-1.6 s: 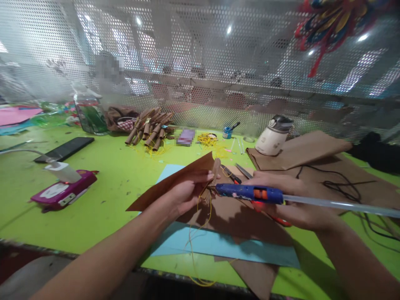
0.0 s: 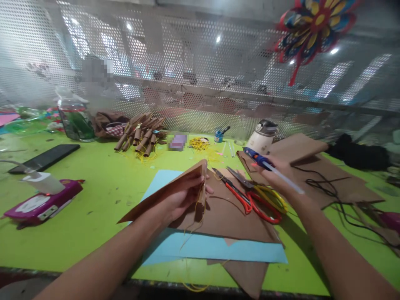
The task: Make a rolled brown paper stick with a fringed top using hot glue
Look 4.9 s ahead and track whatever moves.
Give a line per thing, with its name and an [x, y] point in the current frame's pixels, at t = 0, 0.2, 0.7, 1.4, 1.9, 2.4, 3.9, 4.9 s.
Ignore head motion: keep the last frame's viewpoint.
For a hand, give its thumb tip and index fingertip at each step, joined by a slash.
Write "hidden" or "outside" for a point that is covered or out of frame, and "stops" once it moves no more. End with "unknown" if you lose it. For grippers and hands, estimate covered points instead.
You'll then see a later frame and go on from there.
blue hot glue gun: [259, 159] [251, 167] [241, 175] [249, 178] stops
pleated brown paper bundle: [201, 193] [202, 191] [202, 194] [206, 183] [205, 185] [204, 188] [202, 187] [199, 189]
large brown paper sheet: [208, 210] [208, 208] [208, 211] [203, 215] [201, 214] [200, 213] [199, 213] [206, 212]
right hand: [254, 165]/[256, 158] [252, 174]/[250, 166] [247, 174]/[242, 171] [204, 191]/[205, 174] [206, 197]/[207, 177] [206, 200]/[208, 179] [207, 203]/[202, 184] [219, 189]/[216, 181]

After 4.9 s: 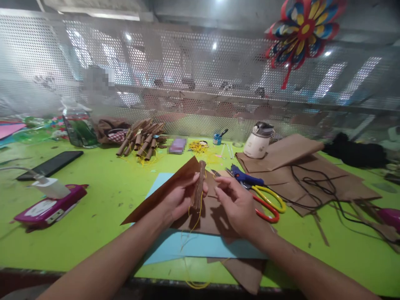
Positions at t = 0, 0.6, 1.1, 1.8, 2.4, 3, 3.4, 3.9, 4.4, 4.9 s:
pleated brown paper bundle: [198, 190] [201, 194] [201, 204] [199, 194] [213, 180] [212, 171] [207, 176] [204, 183] [207, 181] [207, 185]
yellow string: [198, 218] [199, 222] [191, 226] [184, 229] [183, 202] [179, 185] [205, 240] stops
large brown paper sheet: [205, 212] [208, 214] [208, 214] [204, 216] [201, 211] [195, 206] [192, 211] [191, 212] [196, 213] [196, 214]
left hand: [200, 176]/[205, 180] [207, 180]/[216, 178] [211, 187]/[227, 198] [207, 187]/[220, 206] [199, 176]/[210, 182] [181, 163]/[186, 161] [203, 175]/[208, 177] [206, 180]/[210, 181] [209, 180]/[212, 182] [210, 182]/[215, 182]
right hand: [217, 189]/[214, 182] [216, 184]/[212, 182] [220, 183]/[215, 174] [224, 190]/[217, 185] [233, 188]/[227, 182] [217, 185]/[218, 186] [211, 190]/[209, 194] [208, 196]/[206, 203] [206, 197]/[214, 204] [206, 201]/[210, 204]

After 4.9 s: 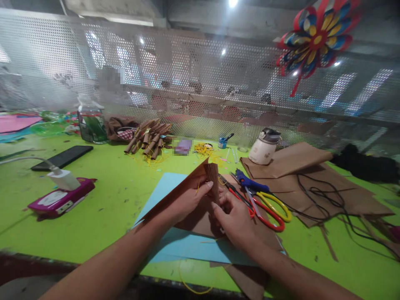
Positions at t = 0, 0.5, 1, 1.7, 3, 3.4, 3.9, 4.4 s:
pleated brown paper bundle: [214, 187] [213, 187] [215, 188] [213, 188] [214, 186] [212, 182] [218, 218] [218, 204]
yellow string: [209, 242] [210, 241] [210, 241] [210, 240] [216, 239] [219, 238] [201, 200] [207, 230]
large brown paper sheet: [201, 215] [201, 214] [201, 214] [201, 215] [206, 214] [204, 210] [203, 205] [199, 217]
left hand: [217, 184]/[222, 184] [216, 186]/[223, 187] [212, 185]/[222, 184] [212, 188]/[221, 194] [212, 189]/[218, 182] [202, 181]/[207, 174] [182, 152]/[190, 170] [226, 212]/[232, 212]
right hand: [212, 202]/[215, 206] [208, 207]/[211, 203] [208, 205]/[216, 210] [210, 207]/[212, 205] [215, 196]/[211, 189] [222, 193]/[217, 193] [237, 221]/[234, 222] [221, 211]/[224, 208]

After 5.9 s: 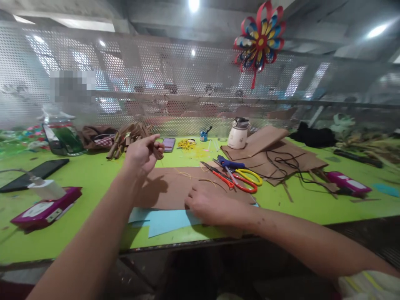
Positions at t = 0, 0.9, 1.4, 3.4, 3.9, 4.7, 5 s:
pleated brown paper bundle: [152, 148] [170, 155] [179, 169] [168, 165] [183, 175] [187, 179] [188, 179]
yellow string: [188, 176] [178, 179] [195, 179] [184, 179] [201, 178] [192, 175] [191, 174]
left hand: [158, 138]/[159, 136] [177, 153]/[180, 151] [187, 167]/[190, 167] [171, 164]/[172, 159] [186, 174]/[191, 170] [194, 176]/[199, 174] [191, 176]/[197, 172]
right hand: [195, 211]/[193, 209] [201, 213]/[199, 216] [207, 175]/[207, 180] [189, 149]/[190, 149] [196, 144]/[200, 143] [193, 174]/[195, 177] [193, 180]/[193, 185]

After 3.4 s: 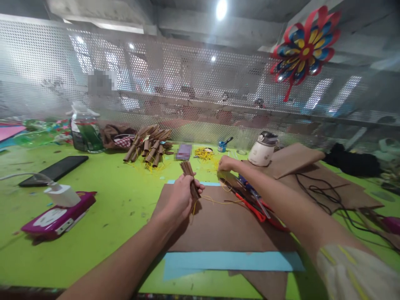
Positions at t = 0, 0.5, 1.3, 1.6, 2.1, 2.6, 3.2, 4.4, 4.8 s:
pleated brown paper bundle: [190, 179] [206, 194] [212, 201] [212, 200] [210, 197] [212, 198] [215, 199] [210, 199] [208, 199]
yellow string: [208, 199] [227, 201] [217, 196] [217, 194] [214, 190] [216, 190] [220, 188] [214, 197] [211, 198]
left hand: [194, 179]/[195, 173] [210, 193]/[215, 188] [219, 198]/[226, 196] [216, 197]/[224, 194] [215, 195]/[220, 190] [216, 196]/[223, 189] [222, 197]/[225, 199] [215, 188]/[215, 196] [210, 187]/[212, 192]
right hand: [210, 160]/[209, 159] [222, 158]/[228, 158] [219, 195]/[221, 200] [218, 202]/[218, 208] [219, 202]/[220, 212] [216, 198]/[220, 211] [217, 207]/[215, 212] [215, 207]/[215, 210] [214, 208]/[212, 206]

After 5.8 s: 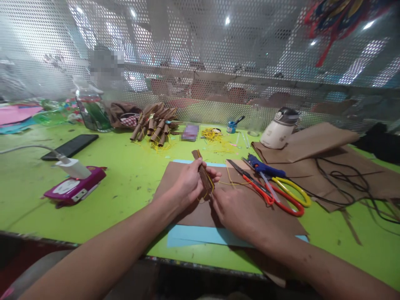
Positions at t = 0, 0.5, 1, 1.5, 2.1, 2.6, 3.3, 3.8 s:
pleated brown paper bundle: [204, 174] [207, 172] [222, 180] [221, 177] [219, 170] [216, 169] [221, 176] [204, 170]
yellow string: [211, 185] [218, 183] [233, 178] [232, 169] [230, 170] [231, 169] [231, 177] [224, 179]
left hand: [202, 161]/[205, 164] [211, 162]/[213, 170] [228, 177]/[230, 189] [227, 178]/[228, 189] [222, 172]/[225, 184] [220, 170]/[226, 181] [226, 178]/[228, 190] [207, 153]/[211, 161]
right hand: [217, 198]/[219, 203] [228, 189]/[224, 194] [236, 165]/[230, 163] [248, 158]/[246, 162] [254, 152]/[254, 156] [265, 141]/[261, 142] [273, 133]/[270, 135] [250, 149]/[247, 152]

